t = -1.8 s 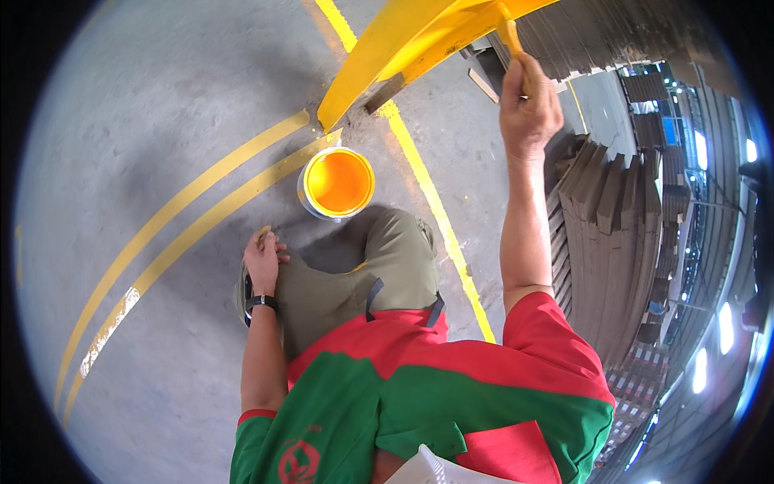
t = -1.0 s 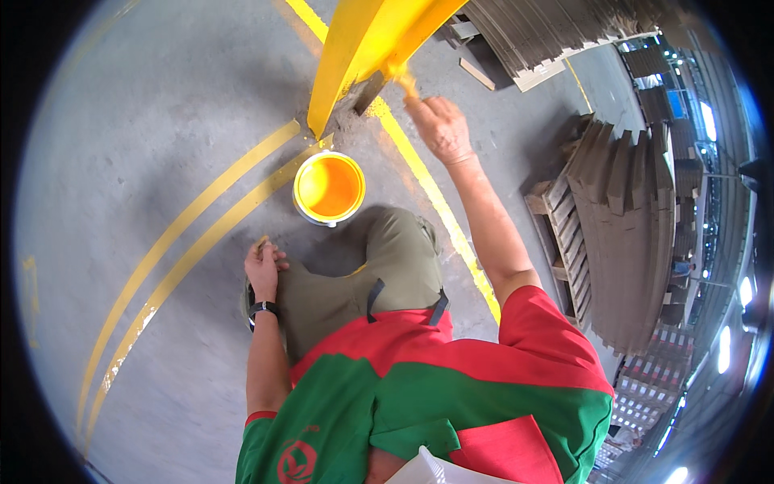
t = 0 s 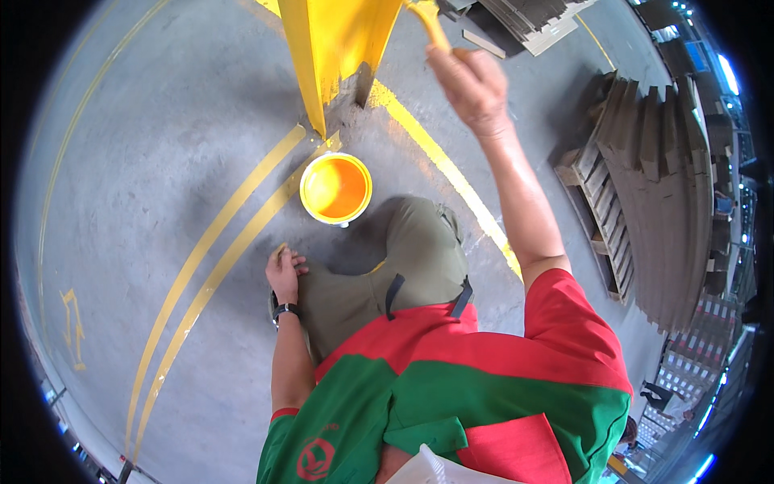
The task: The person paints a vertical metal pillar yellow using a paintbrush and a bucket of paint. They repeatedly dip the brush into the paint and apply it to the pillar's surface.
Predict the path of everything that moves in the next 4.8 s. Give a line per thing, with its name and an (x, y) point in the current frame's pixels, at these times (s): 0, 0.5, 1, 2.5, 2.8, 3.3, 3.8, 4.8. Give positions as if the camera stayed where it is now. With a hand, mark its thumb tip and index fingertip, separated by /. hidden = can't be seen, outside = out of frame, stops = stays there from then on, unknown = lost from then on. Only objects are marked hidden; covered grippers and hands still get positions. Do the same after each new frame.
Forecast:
yellow paintbrush: (435, 30) (383, 96) (330, 182) (362, 129) (361, 78) (365, 86) (374, 84) (359, 109)
right hand: (434, 73)/(425, 55) (388, 117)/(390, 106) (329, 182)/(331, 178) (398, 134)/(387, 139) (384, 75)/(376, 78) (381, 85)/(373, 85) (390, 94)/(383, 90) (358, 109)/(353, 110)

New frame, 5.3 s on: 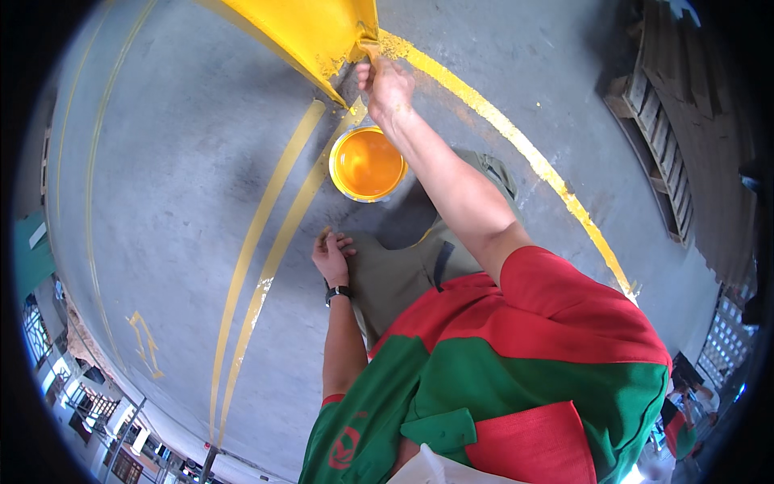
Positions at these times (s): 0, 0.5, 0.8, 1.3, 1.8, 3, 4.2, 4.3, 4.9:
yellow paintbrush: (373, 53) (379, 144) (363, 159) (378, 157) (388, 141) (378, 65) (369, 55) (359, 71) (351, 81)
right hand: (377, 60)/(369, 56) (388, 140)/(388, 133) (362, 160)/(366, 153) (389, 153)/(385, 150) (394, 131)/(389, 132) (391, 59)/(382, 64) (389, 55)/(380, 55) (370, 55)/(364, 60) (363, 72)/(359, 78)

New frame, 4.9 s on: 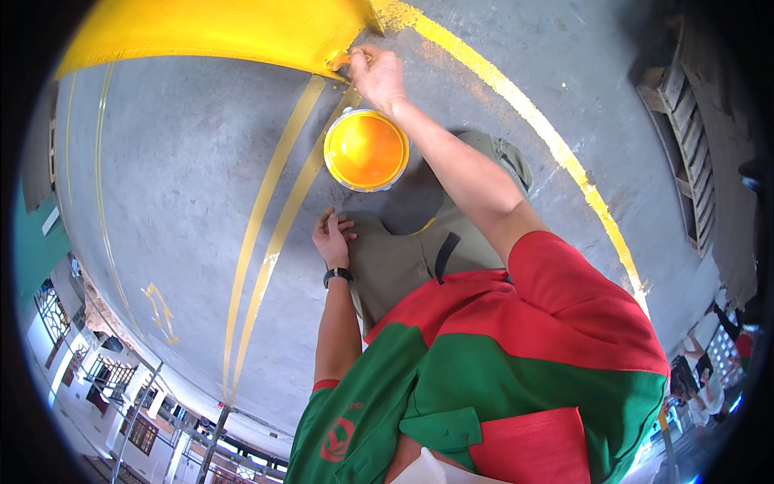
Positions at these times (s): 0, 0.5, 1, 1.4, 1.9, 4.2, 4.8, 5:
yellow paintbrush: (346, 59) (355, 55) (366, 52) (362, 53) (382, 80) (385, 43) (379, 42) (388, 51)
right hand: (359, 50)/(356, 54) (371, 51)/(365, 52) (382, 51)/(376, 50) (379, 52)/(374, 52) (400, 81)/(394, 78) (397, 47)/(391, 44) (394, 47)/(386, 46) (400, 56)/(394, 55)

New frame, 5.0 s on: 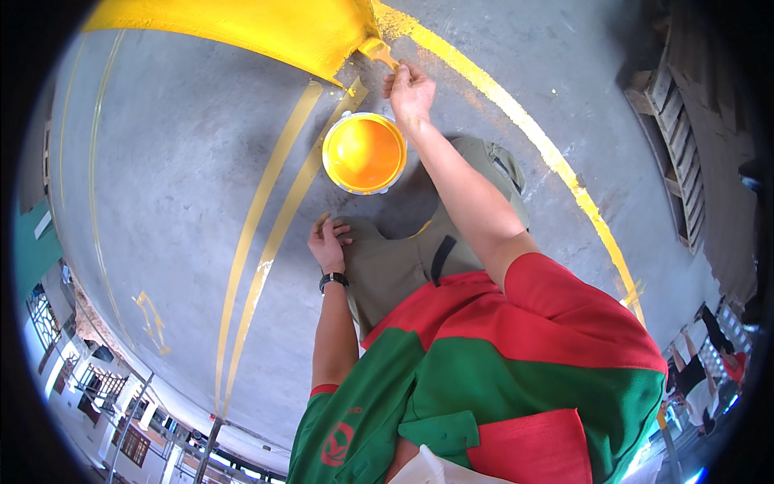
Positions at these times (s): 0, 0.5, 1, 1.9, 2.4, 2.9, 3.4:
yellow paintbrush: (386, 58) (384, 59) (374, 44) (404, 46) (402, 46) (401, 37) (416, 17)
left hand: (328, 220)/(327, 213) (326, 220)/(327, 214) (327, 219)/(327, 213) (327, 220)/(328, 214) (325, 223)/(324, 217) (332, 232)/(338, 233) (332, 232)/(336, 232)
right hand: (397, 63)/(391, 62) (398, 64)/(390, 63) (382, 52)/(374, 52) (413, 58)/(412, 54) (409, 46)/(408, 44) (418, 42)/(413, 41) (422, 18)/(417, 19)

